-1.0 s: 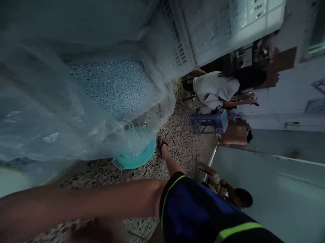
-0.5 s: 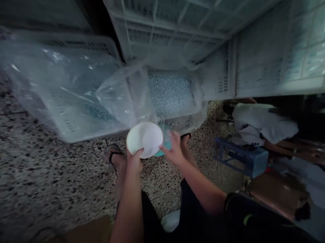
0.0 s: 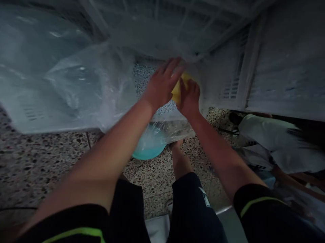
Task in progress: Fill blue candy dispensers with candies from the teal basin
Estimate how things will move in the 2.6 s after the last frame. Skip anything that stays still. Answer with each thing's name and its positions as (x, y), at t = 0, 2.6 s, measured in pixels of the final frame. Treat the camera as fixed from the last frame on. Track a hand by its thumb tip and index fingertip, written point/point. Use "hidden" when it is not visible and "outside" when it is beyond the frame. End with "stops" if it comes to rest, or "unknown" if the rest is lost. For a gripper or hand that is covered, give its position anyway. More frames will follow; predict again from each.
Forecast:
yellow bowl with white inside: (181, 88) (167, 103)
right hand: (176, 100)/(181, 82) (177, 104)/(174, 103)

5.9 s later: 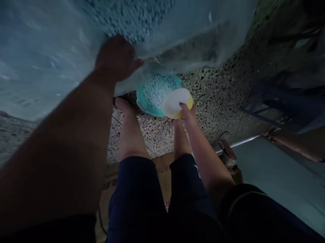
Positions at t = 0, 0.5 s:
yellow bowl with white inside: (177, 103) outside
left hand: (144, 59)/(132, 55) (138, 61)/(132, 56)
right hand: (183, 102)/(190, 98) outside

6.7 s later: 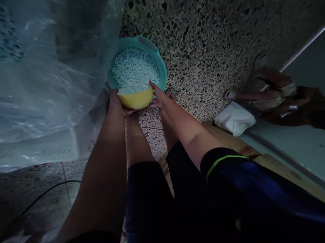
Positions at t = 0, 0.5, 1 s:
yellow bowl with white inside: (136, 97) (143, 98) (106, 90)
left hand: (118, 90)/(125, 95) (126, 89)/(133, 99) (101, 109)/(37, 70)
right hand: (148, 80)/(145, 89) (153, 87)/(150, 94) (122, 112)/(109, 60)

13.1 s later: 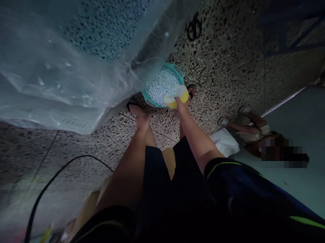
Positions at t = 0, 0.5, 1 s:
yellow bowl with white inside: hidden (174, 81) (180, 84)

